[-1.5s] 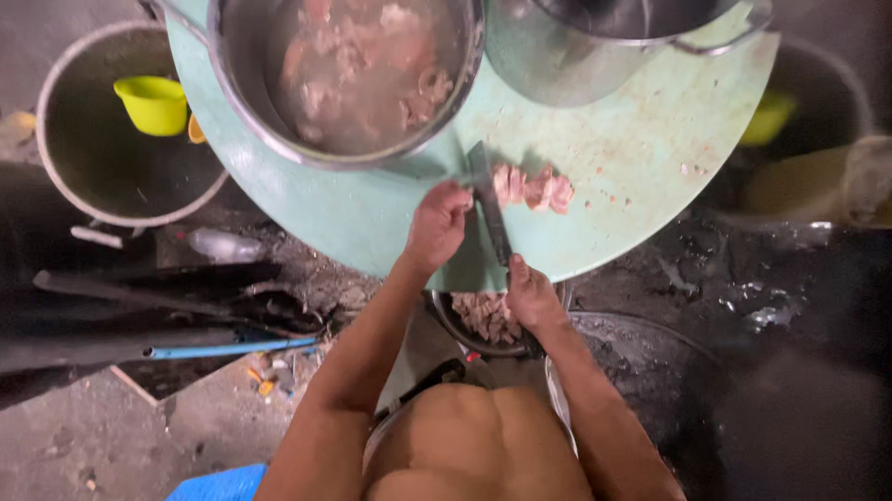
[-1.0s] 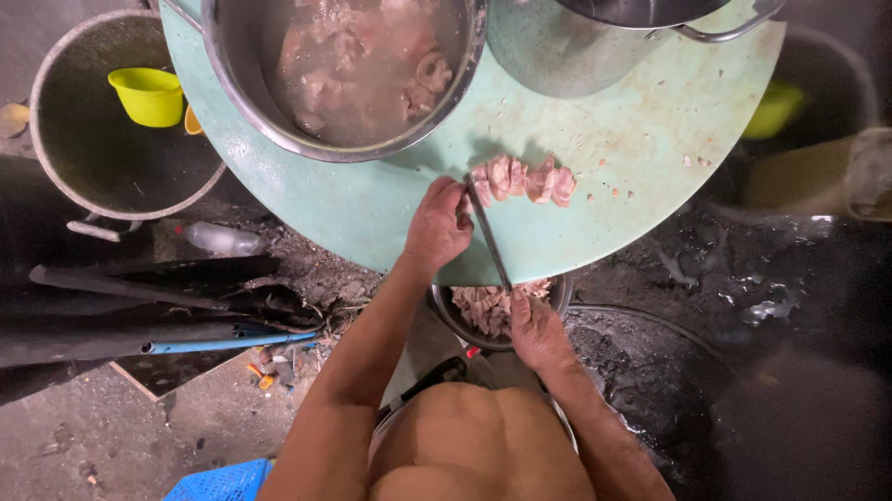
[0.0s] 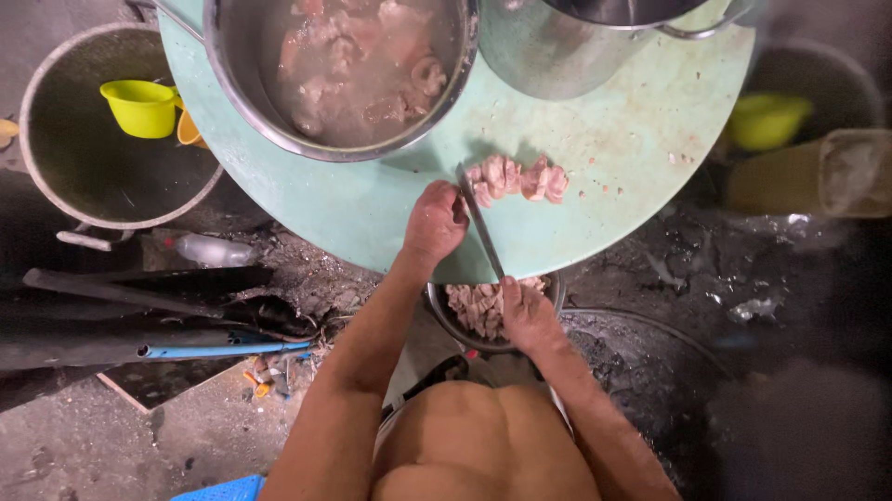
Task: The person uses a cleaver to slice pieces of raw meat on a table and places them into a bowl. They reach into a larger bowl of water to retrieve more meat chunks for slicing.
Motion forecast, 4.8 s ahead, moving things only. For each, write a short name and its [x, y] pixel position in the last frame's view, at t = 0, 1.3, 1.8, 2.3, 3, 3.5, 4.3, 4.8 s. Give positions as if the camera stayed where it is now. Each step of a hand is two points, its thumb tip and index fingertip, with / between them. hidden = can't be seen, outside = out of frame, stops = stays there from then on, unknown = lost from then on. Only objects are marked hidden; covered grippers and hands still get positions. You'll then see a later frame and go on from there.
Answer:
steel cleaver: [482, 231] [547, 271] [556, 257] [514, 245] [500, 237] [514, 233] [500, 218] [495, 213]
pink meat strip: [493, 174] [493, 174] [516, 159] [492, 204] [482, 204] [486, 196] [485, 188] [485, 189]
left hand: [460, 207]/[459, 200] [504, 290]/[512, 274] [488, 180]/[507, 160] [483, 213]/[485, 208] [476, 211]/[483, 207] [484, 194]/[478, 191] [476, 196]/[483, 189] [475, 198]/[477, 193]
right hand: [508, 278]/[503, 286] [573, 319]/[560, 363] [582, 304]/[569, 352] [546, 302]/[537, 303] [533, 287]/[531, 292] [542, 274]/[533, 310] [531, 267]/[524, 306] [518, 257]/[517, 272]

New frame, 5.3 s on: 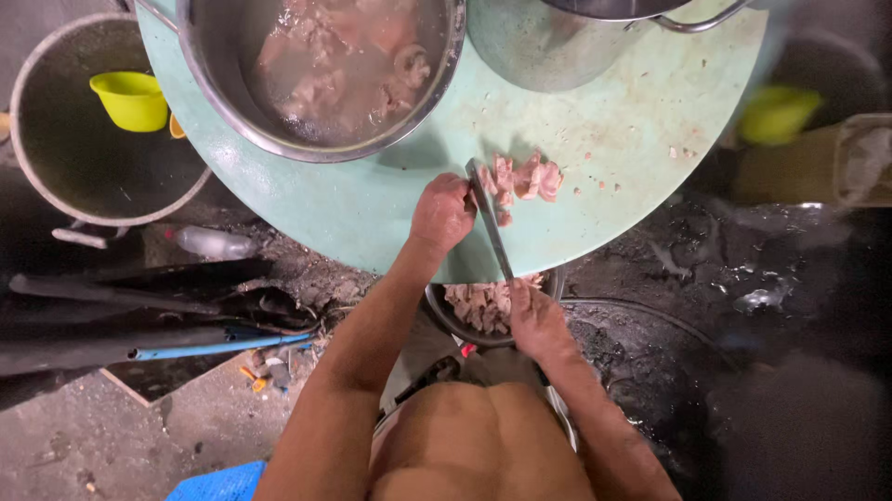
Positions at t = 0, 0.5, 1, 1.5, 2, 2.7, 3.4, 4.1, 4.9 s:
steel cleaver: [489, 225] [479, 186] [545, 268] [544, 272] [551, 270] [531, 239] [524, 223] [585, 251] [570, 251]
pink meat strip: [477, 192] [488, 184] [507, 185] hidden hidden hidden hidden hidden hidden
pink meat strip: [503, 178] [503, 178] [503, 178] [503, 178] [503, 178] [517, 202] [509, 194] [532, 192] hidden
pink meat piece: [527, 177] [527, 177] [527, 177] [527, 177] [527, 177] [527, 177] [527, 177] [527, 177] [539, 160]
left hand: [471, 194]/[470, 195] [475, 200]/[475, 195] [504, 206]/[490, 166] [510, 265]/[515, 254] [506, 280]/[518, 269] [482, 208]/[498, 195] [493, 198]/[504, 198] [524, 212]/[523, 193] [523, 223]/[536, 194]
right hand: [520, 279]/[521, 283] [497, 237]/[496, 252] [571, 324]/[557, 366] [568, 330]/[554, 368] [574, 322]/[559, 365] [550, 301]/[538, 328] [553, 283]/[543, 297] [603, 307]/[579, 354] [588, 310]/[567, 357]

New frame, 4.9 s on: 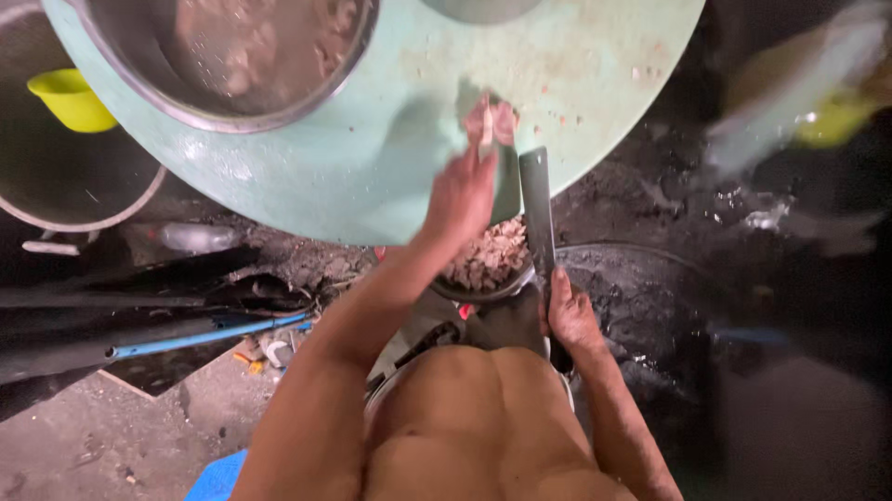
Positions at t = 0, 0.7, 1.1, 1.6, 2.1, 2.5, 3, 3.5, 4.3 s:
steel cleaver: [538, 216] [486, 201] [468, 176] [460, 186] [457, 182] [463, 199] [538, 196] [559, 226] [494, 210]
pink meat piece: [482, 122] [443, 168] [445, 162] [447, 157] [448, 155] [449, 152] [466, 151] hidden hidden
pink meat piece: [506, 124] [506, 124] [506, 124] [506, 124] [506, 124] [506, 124] [506, 124] [506, 124] [449, 170]
left hand: [485, 191]/[494, 160] [441, 176]/[449, 168] [442, 176]/[457, 165] [443, 179]/[452, 165] [440, 173]/[444, 174] [436, 170]/[438, 172] [471, 171]/[476, 153] [502, 276]/[504, 267] [454, 213]/[462, 174]
right hand: [561, 274]/[546, 324] [517, 262]/[512, 289] [501, 223]/[504, 239] [491, 226]/[498, 241] [487, 232]/[490, 249] [492, 248]/[495, 264] [562, 263]/[543, 313] [576, 280]/[555, 325] [522, 270]/[515, 307]

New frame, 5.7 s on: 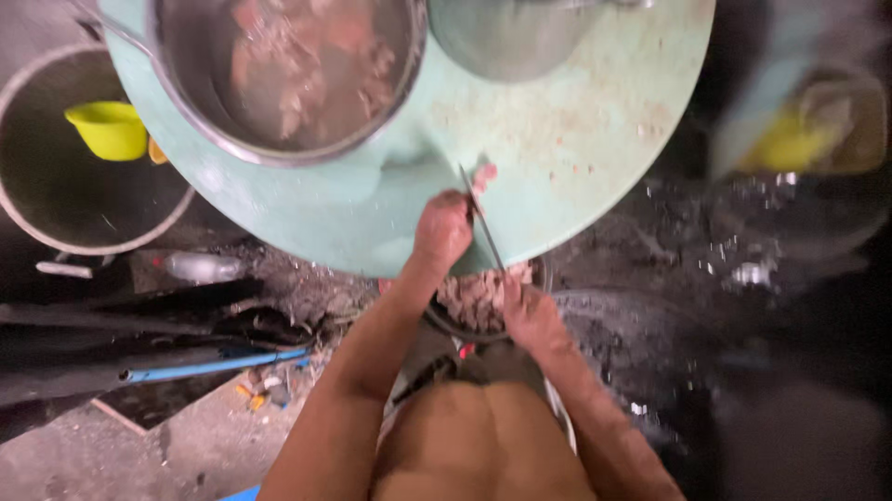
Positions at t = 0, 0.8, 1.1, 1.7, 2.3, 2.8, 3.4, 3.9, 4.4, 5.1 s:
steel cleaver: [482, 223] [474, 205] [555, 234] [536, 236] [545, 243] [550, 247] [539, 239] [492, 215] [466, 192] [473, 215]
ragged pink meat chunk: hidden hidden hidden hidden hidden [366, 72] [447, 181] [463, 188] [464, 181] [465, 191]
left hand: [469, 206]/[469, 206] [460, 203]/[465, 198] [505, 216]/[504, 199] [502, 317]/[511, 300] [324, 82]/[284, 19] [342, 98]/[361, 81] [449, 198]/[455, 197] [464, 213]/[445, 175] [454, 211]/[450, 188] [454, 207]/[449, 192]
right hand: [510, 274]/[506, 287] [504, 245]/[502, 265] [573, 285]/[555, 333] [558, 287]/[545, 331] [562, 294]/[546, 338] [566, 294]/[550, 335] [560, 290]/[549, 329] [524, 274]/[521, 290] [497, 239]/[509, 261] [503, 264]/[504, 280]

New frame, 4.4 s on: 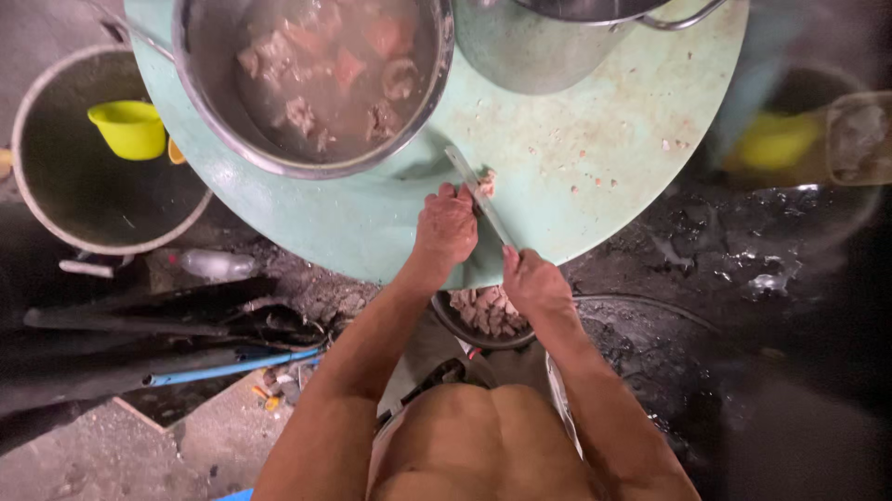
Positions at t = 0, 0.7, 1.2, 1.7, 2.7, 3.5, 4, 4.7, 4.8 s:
steel cleaver: [479, 199] [487, 222] [493, 197] [488, 208] [472, 224] [470, 221] [470, 193] [472, 199] [475, 212]
ragged pink meat chunk: [478, 188] [478, 198] [477, 203] [474, 198] [450, 199] [451, 193] [452, 199] [461, 199] [462, 196]
left hand: [467, 218]/[463, 195] [468, 213]/[463, 198] [470, 213]/[474, 207] [469, 208]/[469, 200] [449, 212]/[456, 208] [453, 211]/[458, 206] [449, 211]/[452, 206] stops
right hand: [510, 247]/[522, 268] [516, 272]/[516, 287] [522, 260]/[518, 274] [515, 252]/[507, 281] [504, 276]/[502, 285] [504, 278]/[506, 289] [500, 242]/[495, 254] [505, 250]/[499, 276] [510, 270]/[508, 288]

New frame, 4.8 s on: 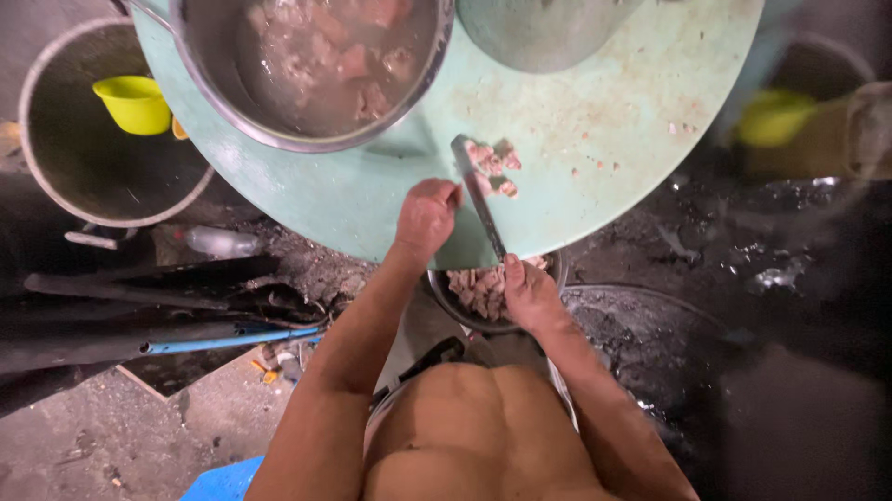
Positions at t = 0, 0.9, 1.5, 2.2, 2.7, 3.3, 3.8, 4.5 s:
steel cleaver: [479, 202] [472, 221] [532, 204] [547, 276] [535, 275] [544, 276] [545, 228] [503, 216]
ragged pink meat chunk: [467, 185] [475, 174] [502, 183] [515, 270] hidden hidden hidden hidden
pale meat chunk: hidden hidden hidden hidden hidden [382, 79] [497, 185] [473, 181]
left hand: [455, 198]/[455, 201] [446, 204]/[448, 205] [486, 188]/[489, 166] [498, 281]/[509, 267] [398, 151]/[399, 126] [379, 90]/[380, 71] [502, 197]/[497, 182] [463, 185]/[473, 181]
right hand: [513, 261]/[511, 279] [503, 260]/[500, 274] [565, 253]/[567, 264] [589, 325]/[590, 349] [573, 326]/[572, 360] [573, 324]/[564, 370] [563, 289]/[546, 339] [534, 264]/[530, 282]

